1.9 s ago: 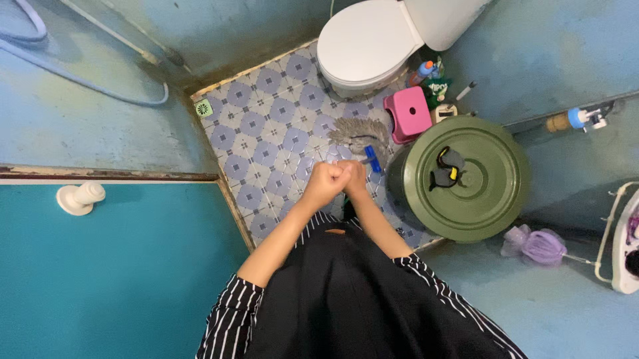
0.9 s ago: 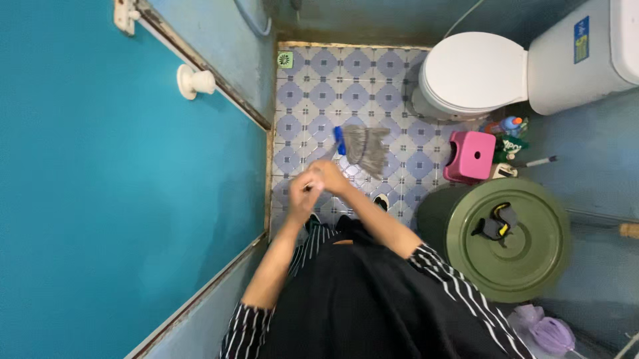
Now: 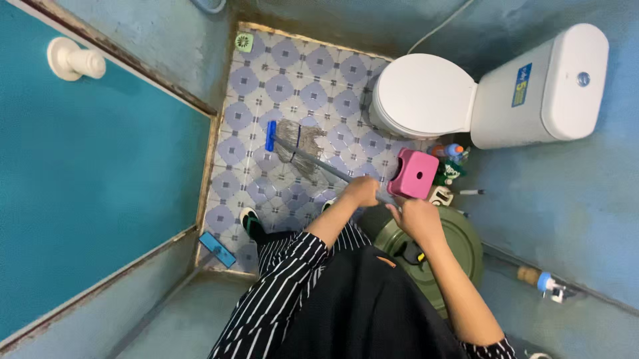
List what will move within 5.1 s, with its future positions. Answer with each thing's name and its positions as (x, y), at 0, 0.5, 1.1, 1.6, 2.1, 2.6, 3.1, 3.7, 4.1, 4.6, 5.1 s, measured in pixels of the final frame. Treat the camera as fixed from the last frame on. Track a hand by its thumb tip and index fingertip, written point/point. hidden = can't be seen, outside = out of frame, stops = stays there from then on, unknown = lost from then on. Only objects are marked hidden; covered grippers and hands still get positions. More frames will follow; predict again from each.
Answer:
string mop with blue clamp and grey handle: (290, 147) (246, 129) (274, 145) (260, 161) (255, 157) (251, 136) (223, 88) (243, 171) (257, 113) (276, 28) (337, 147)
left hand: (377, 202)/(375, 193) (317, 192)/(322, 176) (305, 184)/(307, 167) (329, 181)/(322, 164) (330, 218)/(325, 206) (315, 239)/(307, 239) (272, 214)/(267, 214) (235, 206)/(225, 207) (270, 214)/(255, 215) (281, 133)/(268, 135) (309, 108)/(304, 117)
right hand: (388, 208)/(399, 203) (352, 169)/(347, 162) (392, 205)/(391, 198) (334, 158)/(336, 172) (295, 185)/(295, 175) (290, 204)/(292, 199) (249, 173)/(251, 170) (247, 187)/(251, 183) (266, 173)/(269, 176) (261, 97)/(268, 106) (294, 115)/(301, 122)

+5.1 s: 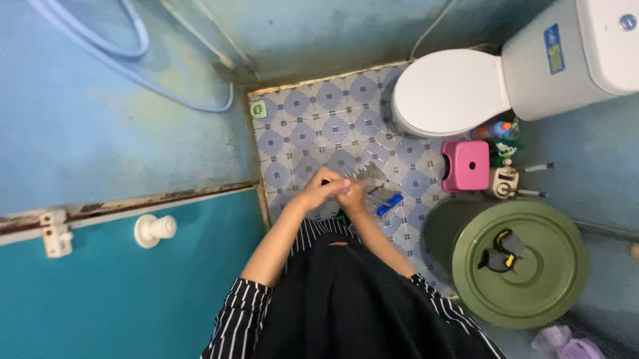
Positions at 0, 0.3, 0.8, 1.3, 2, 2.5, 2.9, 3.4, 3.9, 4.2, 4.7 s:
string mop with blue clamp and grey handle: (383, 201) (378, 153) (394, 132) (431, 185) (429, 234) (431, 296) (442, 243) (445, 172) (413, 252) (392, 303) (426, 255)
left hand: (346, 184)/(344, 191) (377, 197)/(359, 200) (373, 142)/(358, 140) (369, 133)/(362, 136) (418, 158)/(403, 161) (414, 221)/(399, 218) (431, 154)/(415, 148) (500, 44)/(469, 40) (462, 161)/(440, 150) (409, 224)/(395, 213) (455, 153)/(435, 140)
right hand: (331, 183)/(340, 184) (350, 173)/(354, 179) (349, 135)/(352, 143) (367, 145)/(370, 145) (395, 168)/(401, 167) (404, 224)/(405, 224) (408, 163)/(415, 165) (442, 83)/(437, 88) (411, 172)/(421, 173) (388, 225)/(395, 228) (410, 162)/(417, 165)

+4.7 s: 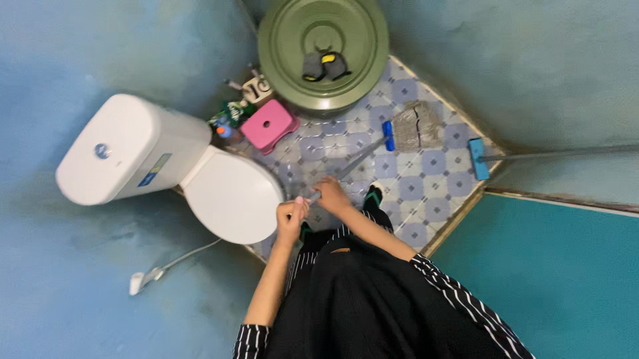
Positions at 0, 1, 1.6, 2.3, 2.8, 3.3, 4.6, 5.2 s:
string mop with blue clamp and grey handle: (386, 139) (367, 141) (459, 119) (346, 196) (400, 210) (472, 221) (461, 217) (388, 208)
left hand: (299, 198)/(299, 218) (283, 188)/(279, 210) (382, 171)/(373, 187) (269, 198)/(257, 224) (328, 244)/(309, 249) (403, 229)/(383, 239) (396, 222)/(381, 238) (295, 267)/(296, 286)
right hand: (317, 198)/(314, 191) (294, 189)/(295, 187) (381, 176)/(383, 172) (275, 208)/(277, 205) (320, 220)/(324, 223) (393, 220)/(394, 222) (377, 216)/(379, 215) (306, 247)/(305, 245)

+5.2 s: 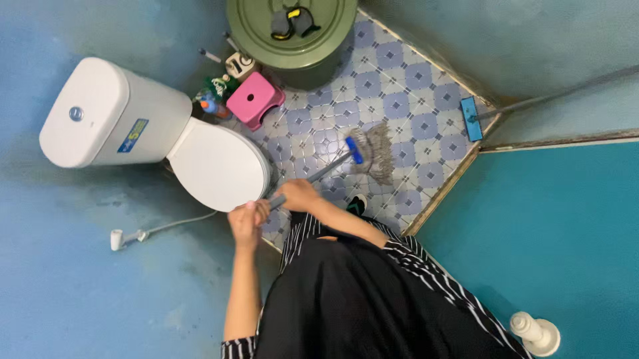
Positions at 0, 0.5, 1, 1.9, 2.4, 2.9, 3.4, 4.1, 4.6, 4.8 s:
string mop with blue clamp and grey handle: (352, 153) (410, 134) (306, 145) (336, 107) (225, 149) (282, 117) (342, 63) (253, 142) (337, 90) (361, 69)
left hand: (250, 203)/(254, 224) (332, 183)/(333, 200) (280, 195)/(277, 215) (283, 183)/(287, 203) (224, 194)/(226, 214) (251, 184)/(261, 204) (330, 136)/(334, 154) (294, 158)/(302, 178) (324, 141)/(331, 159) (341, 143)/(343, 162)
right hand: (279, 202)/(279, 201) (340, 180)/(341, 178) (272, 193)/(282, 191) (297, 176)/(301, 175) (238, 202)/(243, 198) (280, 184)/(277, 178) (336, 136)/(338, 132) (286, 181)/(290, 174) (329, 146)/(328, 138) (345, 147)/(345, 140)

